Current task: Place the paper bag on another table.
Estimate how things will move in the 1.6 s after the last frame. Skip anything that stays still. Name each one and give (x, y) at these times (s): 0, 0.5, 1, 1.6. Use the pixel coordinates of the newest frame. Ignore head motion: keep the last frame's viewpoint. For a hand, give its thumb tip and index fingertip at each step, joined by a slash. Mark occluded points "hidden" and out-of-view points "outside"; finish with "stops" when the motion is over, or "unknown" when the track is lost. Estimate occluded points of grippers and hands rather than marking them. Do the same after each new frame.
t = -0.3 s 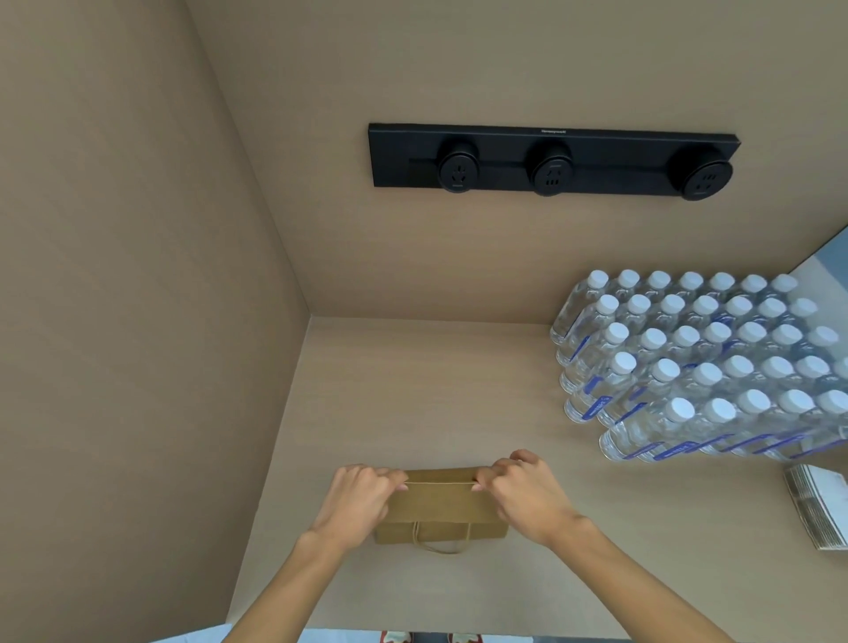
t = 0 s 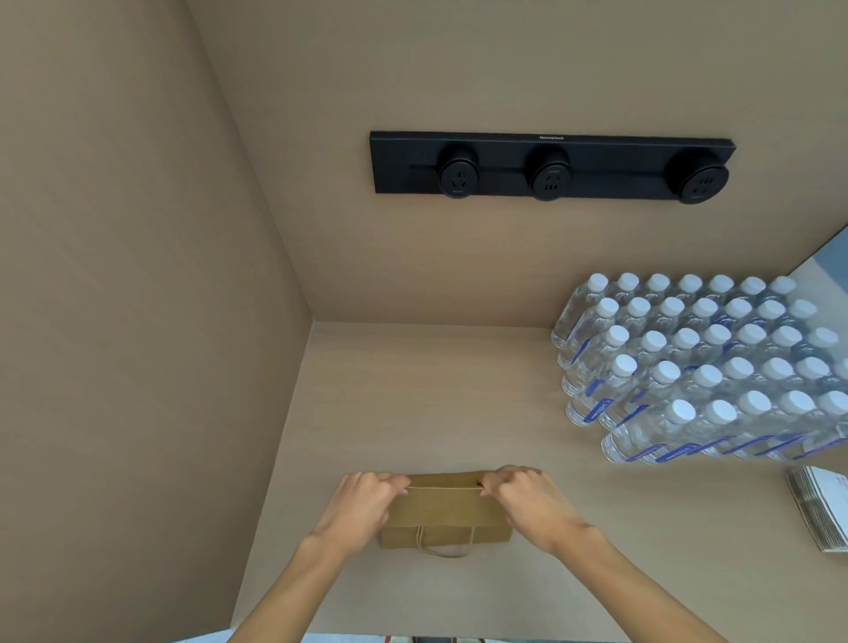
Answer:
left hand: (370, 504)/(402, 483) (359, 505)/(400, 477) (395, 483)/(379, 501) (407, 484)/(401, 508)
right hand: (516, 501)/(489, 487) (533, 494)/(488, 460) (497, 495)/(515, 499) (484, 498)/(488, 501)

